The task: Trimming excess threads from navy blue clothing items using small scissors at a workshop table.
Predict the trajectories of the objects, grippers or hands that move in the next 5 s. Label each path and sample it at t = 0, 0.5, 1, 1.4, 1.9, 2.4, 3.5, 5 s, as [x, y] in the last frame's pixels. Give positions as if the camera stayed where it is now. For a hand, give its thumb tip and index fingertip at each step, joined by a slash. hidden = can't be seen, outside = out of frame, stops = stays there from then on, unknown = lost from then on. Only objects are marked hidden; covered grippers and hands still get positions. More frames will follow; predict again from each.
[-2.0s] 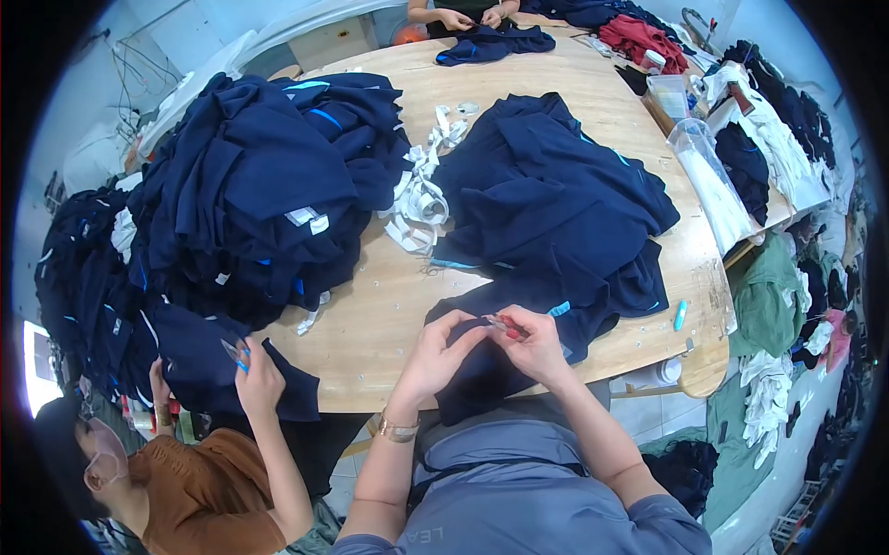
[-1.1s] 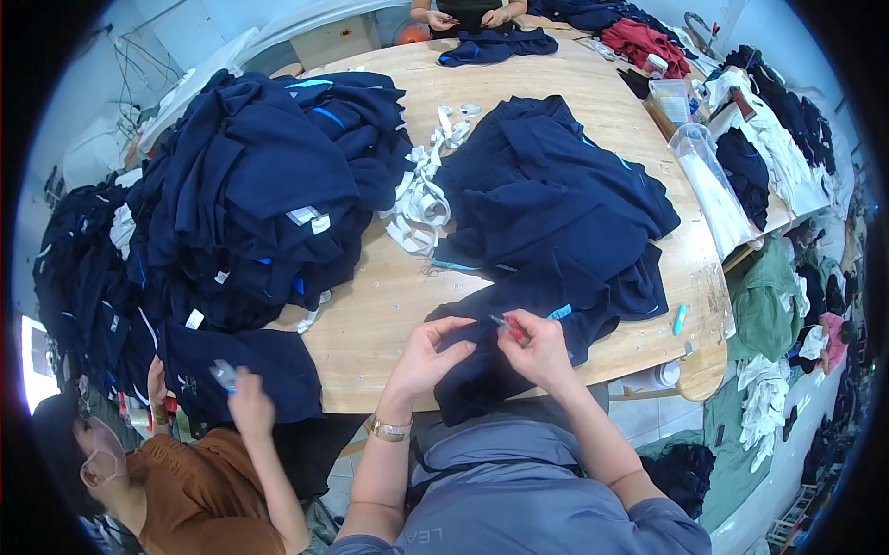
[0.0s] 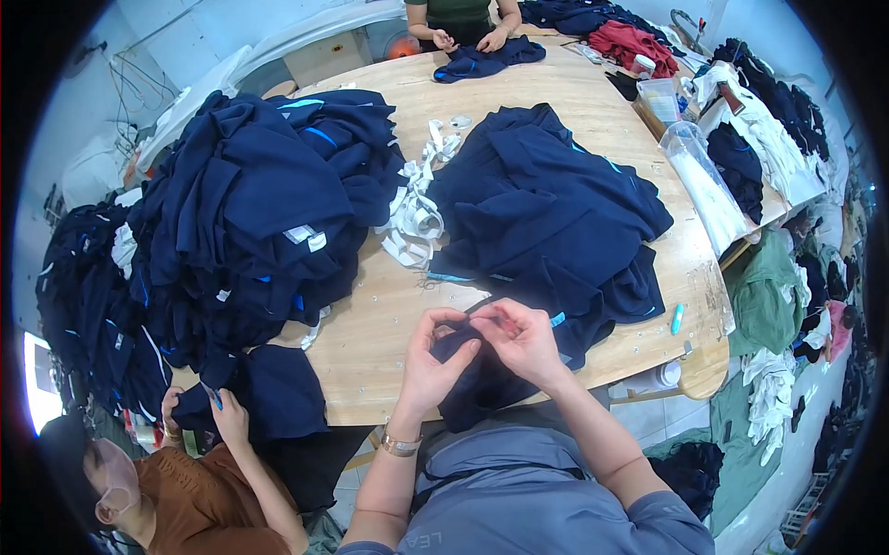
red-handled thread snips: [506, 323] [531, 338] [500, 338] [493, 340] [497, 343] [498, 342] [501, 338] [543, 285]
left hand: [475, 344]/[463, 321] [470, 346]/[469, 328] [471, 353]/[471, 328] [475, 359]/[479, 331] [476, 361]/[479, 335] [477, 361]/[482, 336] [474, 356]/[476, 329] [434, 332]/[436, 317]
right hand: [475, 325]/[476, 313] [499, 356]/[498, 348] [494, 356]/[513, 340] [488, 356]/[512, 341] [492, 359]/[518, 344] [493, 358]/[521, 344] [477, 340]/[486, 331] [505, 312]/[504, 298]

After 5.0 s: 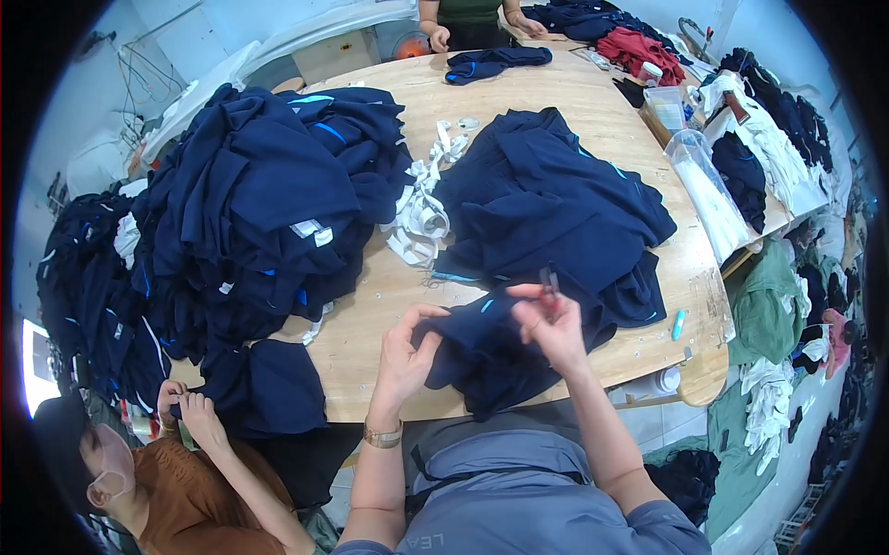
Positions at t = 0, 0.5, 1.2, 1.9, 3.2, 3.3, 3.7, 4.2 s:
red-handled thread snips: [549, 286] [550, 288] [485, 339] [522, 335] [543, 304] [539, 308] [523, 309] [525, 329]
navy shorts with light blue trim: [493, 354] [489, 350] [481, 356] [485, 351] [489, 359] [490, 360] [489, 368] [493, 374]
left hand: [439, 329]/[441, 315] [435, 335]/[435, 314] [450, 345]/[433, 338] [451, 335]/[436, 299] [464, 328]/[465, 307] [463, 327]/[462, 310] [472, 357]/[469, 354] [487, 359]/[472, 341]
right hand: [510, 312]/[510, 297] [518, 293]/[513, 299] [473, 352]/[496, 345] [493, 350]/[523, 340] [516, 315]/[540, 314] [512, 321]/[535, 318] [500, 331]/[508, 313] [495, 328]/[516, 324]

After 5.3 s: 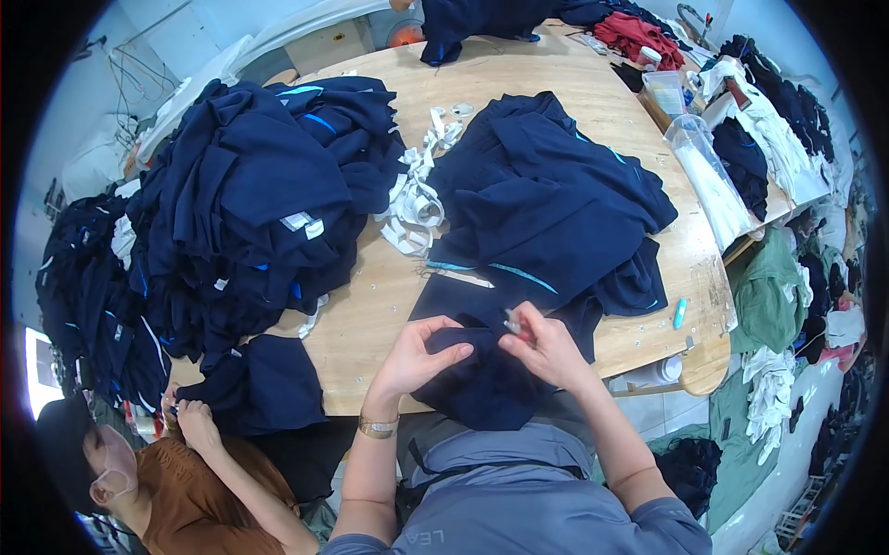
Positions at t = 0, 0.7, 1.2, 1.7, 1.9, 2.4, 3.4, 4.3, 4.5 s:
red-handled thread snips: [517, 327] [505, 350] [494, 337] [522, 294] [500, 333] [503, 296] [487, 306] [498, 302] [483, 344]
left hand: [471, 349]/[469, 341] [463, 335]/[467, 333] [459, 331]/[466, 329] [455, 336]/[460, 317] [440, 331]/[447, 311] [435, 328]/[444, 312] [441, 337]/[439, 305] [448, 327]/[448, 321] [448, 323]/[447, 321]
right hand: [501, 339]/[522, 326] [473, 354]/[482, 352] [470, 352]/[481, 352] [490, 315]/[485, 320] [470, 344]/[465, 315] [477, 307]/[478, 309] [460, 326]/[460, 317] [472, 316]/[462, 307] [467, 351]/[463, 321]

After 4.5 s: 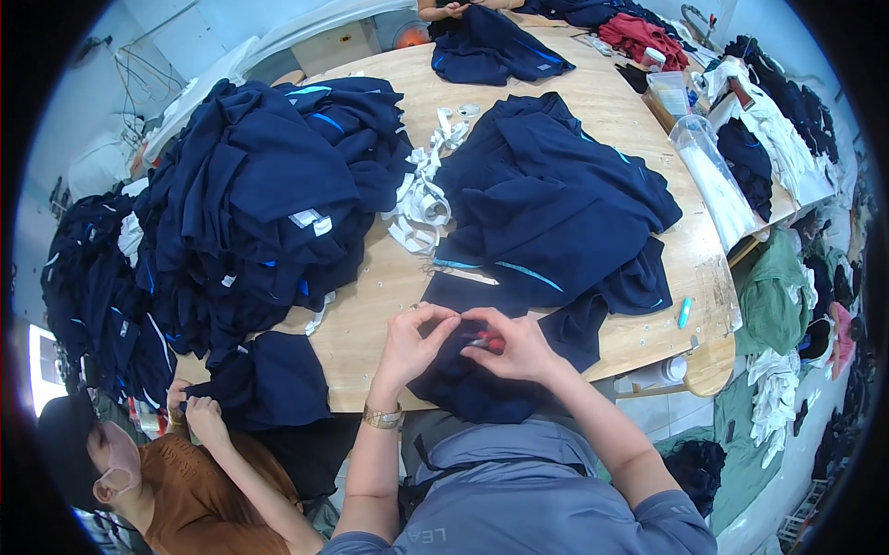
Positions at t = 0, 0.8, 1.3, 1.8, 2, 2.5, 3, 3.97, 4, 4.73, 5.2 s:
red-handled thread snips: [488, 341] [484, 291] [495, 287] [480, 329] [476, 328] [476, 328] [504, 320] [579, 308] [575, 305] [584, 324] [588, 335]
navy shorts with light blue trim: [486, 372] [484, 365] [486, 361] [483, 365] [483, 364] [486, 366] [487, 336] stops
left hand: [453, 321]/[452, 318] [455, 323]/[453, 320] [457, 312]/[453, 312] [453, 309]/[451, 309] [455, 310]/[453, 308] [455, 312]/[453, 310] [440, 304]/[440, 306] [435, 367]/[407, 345] [428, 365]/[400, 345] [412, 361]/[391, 344] [403, 375]/[384, 355]
right hand: [472, 349]/[467, 318] [461, 306]/[465, 309] [500, 289]/[491, 310] [481, 339]/[499, 333] [477, 338]/[498, 330] [477, 339]/[494, 328] [478, 342]/[506, 333] [558, 314]/[560, 300] [563, 315]/[564, 300] [578, 337]/[583, 329] [575, 341]/[584, 340]

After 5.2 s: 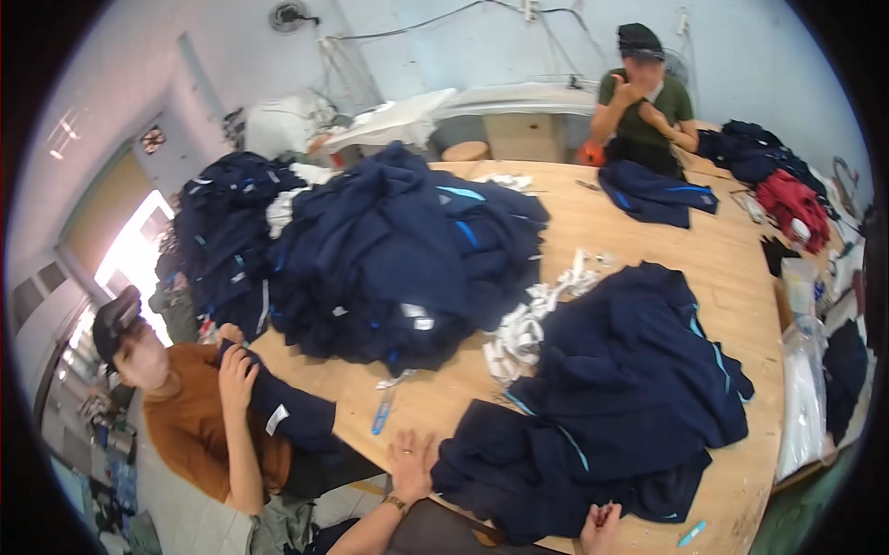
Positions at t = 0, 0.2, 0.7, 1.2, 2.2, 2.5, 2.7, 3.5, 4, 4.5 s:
red-handled thread snips: [604, 513] [606, 515] [607, 510] [616, 514] [617, 499] [619, 511] [587, 517] [590, 520] [585, 504] [619, 488]
navy shorts with light blue trim: [514, 472] [514, 472] [514, 472] [514, 472] [514, 472] [514, 472] [514, 472] [526, 482] [521, 485] [508, 506]
left hand: [436, 459]/[430, 436] [436, 461]/[432, 438] [446, 465]/[435, 442] [446, 471]/[439, 444] [416, 438]/[394, 408] [452, 429]/[453, 410] [514, 449]/[515, 446] [555, 445]/[546, 457] [529, 484]/[519, 467] [489, 445]/[491, 452]
right hand: [590, 513]/[598, 515] [588, 514]/[596, 515] [595, 506]/[607, 512] [607, 515]/[615, 513] [610, 498]/[618, 500] [606, 500]/[613, 509] [564, 503]/[576, 512] [560, 505]/[576, 520] [556, 487]/[580, 485] [569, 498]/[598, 501]

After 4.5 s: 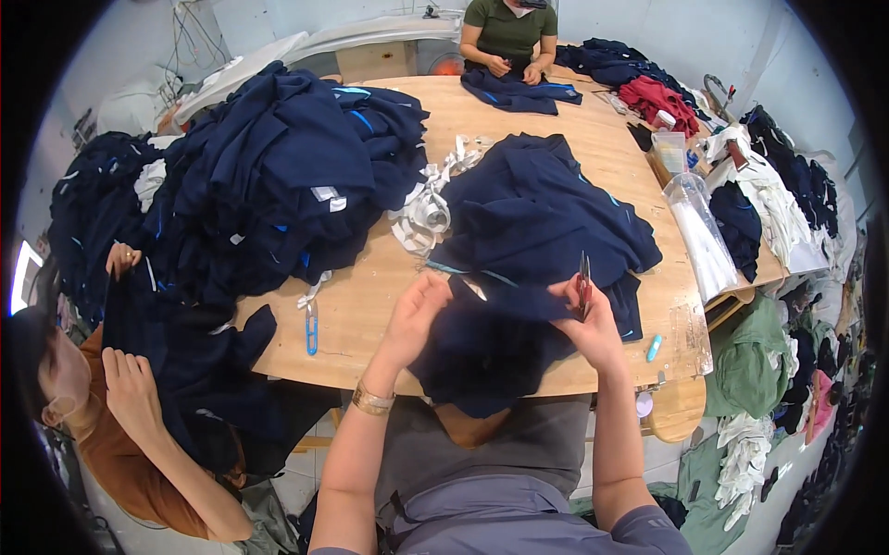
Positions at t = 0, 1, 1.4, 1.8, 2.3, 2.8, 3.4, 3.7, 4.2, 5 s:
red-handled thread snips: [583, 284] [524, 287] [492, 293] [508, 292] [516, 331] [574, 296] [507, 334] [497, 334] [496, 336] [524, 331]
navy shorts with light blue trim: [493, 337] [465, 341] [451, 332] [438, 327] [452, 325] [445, 325] [457, 324] stops
left hand: [443, 289]/[447, 298] [428, 305]/[445, 304] [412, 306]/[431, 303] [424, 312]/[435, 298] [417, 308]/[439, 301] [433, 318]/[439, 304] [436, 326]/[445, 307] [436, 327]/[442, 312] [443, 324]/[453, 314] [443, 325]/[456, 314]
right hand: [542, 313]/[570, 304] [493, 302]/[516, 306] [466, 304]/[495, 301] [466, 315]/[490, 317] [476, 348]/[506, 351] [528, 307]/[553, 319] [489, 339]/[512, 343] [480, 343]/[505, 340] [484, 347]/[510, 344] [491, 337]/[506, 332]

